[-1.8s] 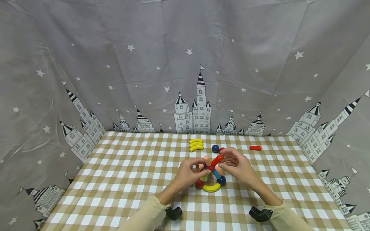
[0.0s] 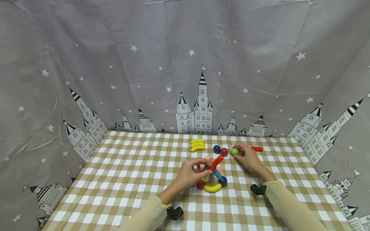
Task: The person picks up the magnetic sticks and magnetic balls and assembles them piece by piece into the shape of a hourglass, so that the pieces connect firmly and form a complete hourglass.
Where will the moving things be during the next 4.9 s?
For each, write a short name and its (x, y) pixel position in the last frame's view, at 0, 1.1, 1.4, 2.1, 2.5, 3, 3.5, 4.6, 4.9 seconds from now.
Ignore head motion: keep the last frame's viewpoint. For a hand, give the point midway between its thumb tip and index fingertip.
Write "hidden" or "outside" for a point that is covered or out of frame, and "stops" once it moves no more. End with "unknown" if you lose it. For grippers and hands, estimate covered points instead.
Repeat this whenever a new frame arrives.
green magnetic ball: (234, 151) (236, 151) (235, 149) (226, 153) (226, 154) (224, 155) (221, 154) (222, 155) (227, 155)
right hand: (226, 151) (228, 151) (228, 150) (219, 153) (219, 154) (217, 155) (214, 155) (208, 163) (212, 164)

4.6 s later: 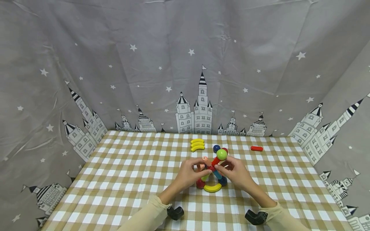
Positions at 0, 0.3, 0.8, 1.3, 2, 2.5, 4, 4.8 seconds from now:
green magnetic ball: (222, 155) (227, 155) (229, 156) stops
left hand: (204, 168) (208, 168) (210, 168) (204, 165) (190, 152) (188, 146) (190, 147) (205, 145)

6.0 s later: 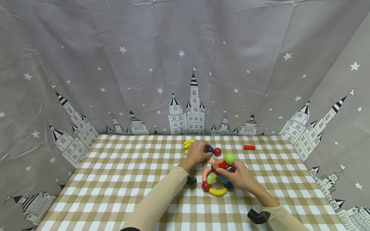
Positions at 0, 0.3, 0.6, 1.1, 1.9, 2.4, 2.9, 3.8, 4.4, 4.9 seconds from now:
multicolored magnetic stick-and-ball structure: (217, 180) (221, 180) (222, 180) (224, 178) (228, 179) stops
green magnetic ball: (230, 158) (234, 158) (236, 158) (239, 157) (244, 158) stops
blue magnetic ball: (209, 150) (209, 151) (209, 150) (207, 150) (223, 156) stops
left hand: (204, 150) (203, 150) (202, 150) (201, 149) (216, 154) (217, 155) (218, 155) (185, 148) (184, 149) (186, 152)
right hand: (209, 166) (213, 166) (214, 165) (216, 165) (223, 165) stops

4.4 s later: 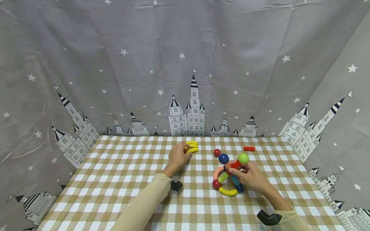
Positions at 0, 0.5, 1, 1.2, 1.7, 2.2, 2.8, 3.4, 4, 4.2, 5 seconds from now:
yellow curved magnetic stick: (193, 150) (193, 154) (194, 155) (194, 154) (194, 155) (199, 153) (214, 145) (218, 146) (219, 146) (219, 146) (227, 148)
left hand: (184, 150) (186, 153) (189, 154) (189, 153) (189, 153) (195, 148) (209, 140) (214, 141) (214, 143) (213, 143) (220, 145)

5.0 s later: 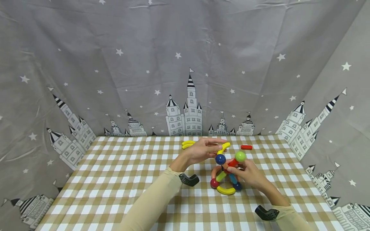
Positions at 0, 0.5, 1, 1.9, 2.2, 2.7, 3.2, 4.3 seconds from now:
green magnetic ball: (241, 156) (240, 154) (240, 154) (235, 149) (235, 148) (232, 147) (227, 146) (222, 147)
blue magnetic ball: (220, 159) (220, 159) (220, 159) (219, 164) (220, 164) (220, 164) (219, 165) (218, 167)
yellow curved magnetic stick: (224, 148) (223, 148) (223, 148) (223, 152) (223, 152) (221, 152) (218, 153) (215, 155)
left hand: (217, 144) (217, 145) (216, 144) (217, 148) (217, 148) (214, 149) (211, 150) (207, 153)
right hand: (219, 165) (220, 163) (225, 162) (223, 157) (223, 157) (222, 161) (222, 165) (224, 162)

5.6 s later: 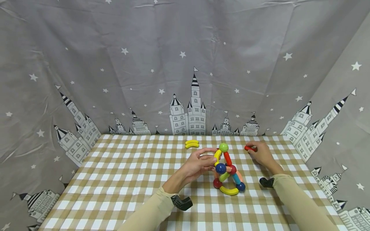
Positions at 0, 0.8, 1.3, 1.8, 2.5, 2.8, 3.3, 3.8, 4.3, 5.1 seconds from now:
multicolored magnetic stick-and-ball structure: (229, 178) (229, 178) (229, 178) (229, 177) (229, 178) (229, 178) (228, 178) (218, 177) (207, 176) (206, 176)
green magnetic ball: (224, 148) (224, 147) (223, 148) (223, 147) (224, 148) (223, 147) (222, 148) (211, 146) (199, 145) (197, 145)
blue magnetic ball: (221, 169) (221, 169) (221, 168) (221, 168) (221, 168) (221, 168) (220, 168) (207, 168) (196, 166) (194, 166)
yellow curved magnetic stick: (217, 156) (218, 156) (217, 155) (217, 155) (217, 155) (217, 155) (216, 155) (204, 155) (193, 154) (192, 154)
red straight magnetic stick: (249, 148) (249, 149) (247, 155) (240, 160) (237, 163) (237, 163) (236, 163) (223, 162) (213, 161) (211, 160)
left hand: (210, 154) (210, 154) (210, 154) (210, 153) (210, 153) (210, 153) (209, 153) (197, 154) (186, 153) (184, 152)
right hand: (239, 148) (241, 148) (239, 154) (233, 159) (230, 162) (227, 166) (225, 169) (214, 168) (204, 167) (213, 151)

